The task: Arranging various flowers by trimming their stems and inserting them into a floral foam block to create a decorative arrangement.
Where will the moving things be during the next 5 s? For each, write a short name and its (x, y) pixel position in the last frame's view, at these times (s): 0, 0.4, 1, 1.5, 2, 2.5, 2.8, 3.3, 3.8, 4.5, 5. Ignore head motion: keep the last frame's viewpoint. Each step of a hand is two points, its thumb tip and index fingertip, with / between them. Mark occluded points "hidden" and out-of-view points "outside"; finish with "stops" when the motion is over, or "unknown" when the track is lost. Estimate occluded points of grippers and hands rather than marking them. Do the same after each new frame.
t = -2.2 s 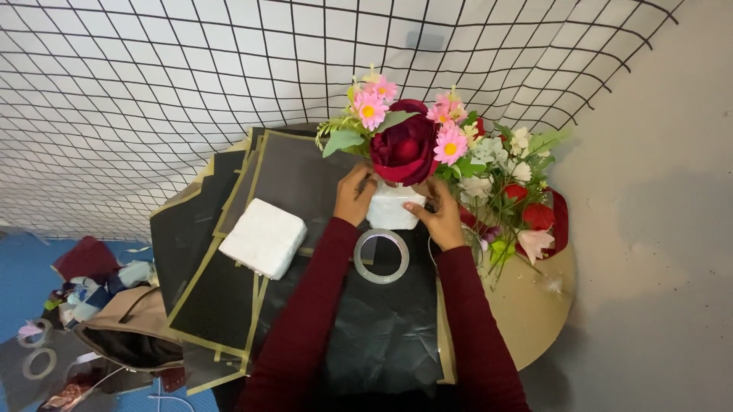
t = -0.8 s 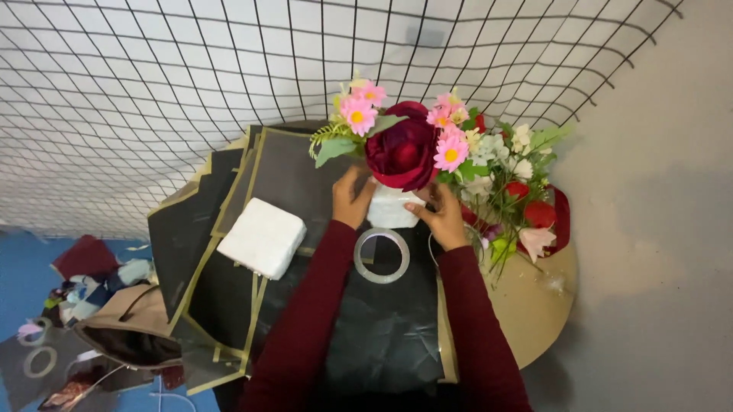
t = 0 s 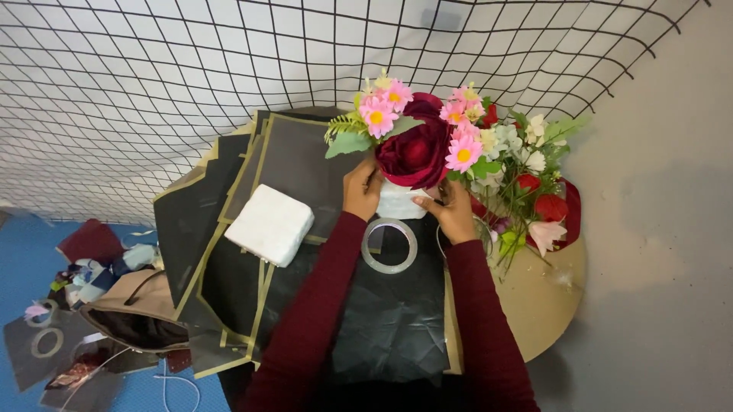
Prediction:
red rose and pink daisy arrangement in a white foam block: (411, 151) (412, 150) (412, 151) (417, 151) (417, 152) (432, 149) (420, 151) (436, 154) (429, 153) (433, 144) (432, 145)
left hand: (379, 168)/(388, 162) (384, 172)/(389, 160) (382, 171)/(388, 164) (388, 175)/(390, 170) (385, 171)/(384, 164) (409, 166)/(411, 133) (394, 184)/(382, 152) (406, 190)/(470, 78) (413, 160)/(416, 31) (407, 184)/(371, 71) (417, 176)/(391, 82)
right hand: (415, 202)/(435, 168) (417, 202)/(435, 169) (415, 201)/(433, 169) (416, 200)/(433, 166) (414, 200)/(432, 165) (419, 203)/(426, 173) (418, 204)/(432, 175) (417, 201)/(427, 186) (421, 199)/(431, 179) (436, 184)/(440, 150) (444, 161)/(440, 139)

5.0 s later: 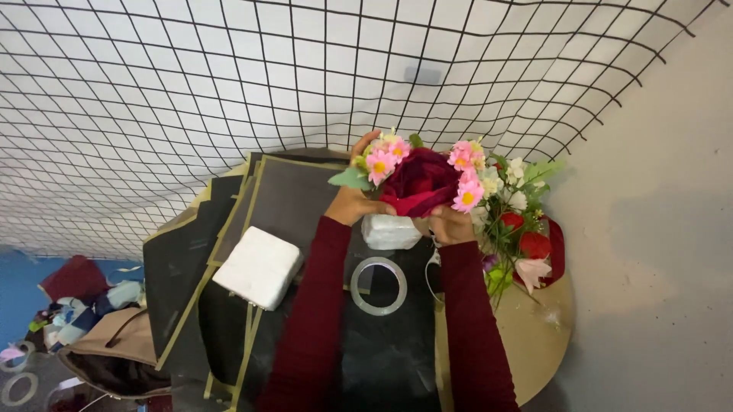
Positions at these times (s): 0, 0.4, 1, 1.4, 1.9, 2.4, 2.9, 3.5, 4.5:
red rose and pink daisy arrangement in a white foam block: (415, 189) (410, 192) (402, 189) (407, 184) (404, 185) (399, 185) (401, 183) (400, 185) (407, 185)
left hand: (400, 220)/(373, 133) (405, 192)/(368, 141) (390, 171)/(358, 140) (386, 196)/(356, 147) (381, 196)/(354, 149) (378, 173)/(348, 149) (374, 168)/(348, 148) (372, 179)/(348, 152) (390, 205)/(386, 195)
right hand: (427, 203)/(422, 182) (430, 199)/(430, 175) (434, 198)/(438, 164) (435, 194)/(439, 158) (428, 194)/(444, 156) (429, 197)/(441, 161) (424, 195)/(445, 161) (427, 195)/(445, 159) (416, 208)/(425, 169)

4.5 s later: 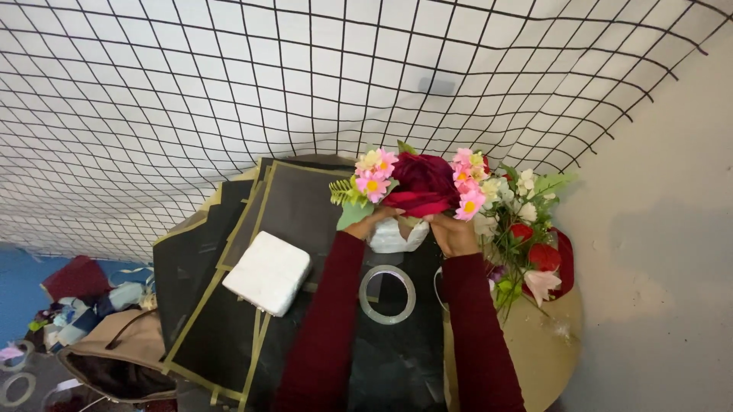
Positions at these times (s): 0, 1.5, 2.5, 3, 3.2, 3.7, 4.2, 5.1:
red rose and pink daisy arrangement in a white foam block: (416, 193) (405, 192) (415, 194) (418, 218) (414, 218) (409, 212) (407, 212) (399, 205)
left hand: (399, 213)/(394, 202) (395, 201)/(375, 222) (399, 211)/(377, 183) (397, 249)/(387, 241) (396, 244)/(390, 232) (368, 224)/(370, 240) (392, 230)/(373, 198) (394, 225)/(385, 208)
right hand: (424, 217)/(433, 178) (435, 198)/(404, 184) (409, 238)/(435, 194) (418, 242)/(434, 214) (424, 240)/(438, 214) (424, 238)/(425, 231) (420, 231)/(421, 228) (417, 239)/(414, 224)

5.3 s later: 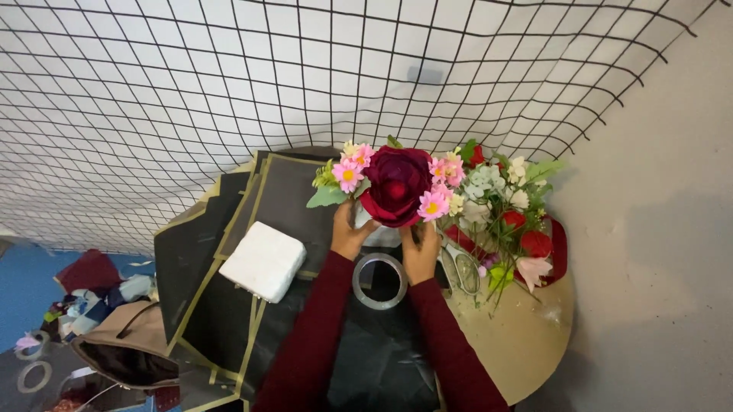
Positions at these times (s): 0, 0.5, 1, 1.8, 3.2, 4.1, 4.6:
red rose and pink daisy arrangement in a white foam block: (393, 192) (386, 198) (396, 201) (402, 205) (397, 194) (405, 210) (405, 196)
left hand: (387, 220)/(371, 197) (375, 206)/(356, 189) (376, 212)/(359, 196) (383, 221)/(367, 209) (374, 212)/(353, 185) (380, 228)/(379, 216) (397, 229)/(376, 196)
right hand: (405, 223)/(412, 206) (403, 225)/(418, 200) (434, 202)/(460, 151) (444, 209)/(425, 162) (477, 186)/(508, 138) (388, 241)/(401, 208) (395, 236)/(417, 202)

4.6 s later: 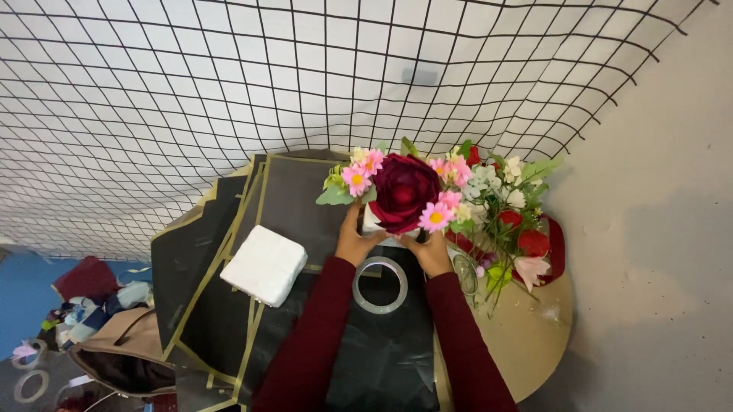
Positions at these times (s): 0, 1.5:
right hand: (391, 238)/(412, 203) (387, 239)/(384, 231)

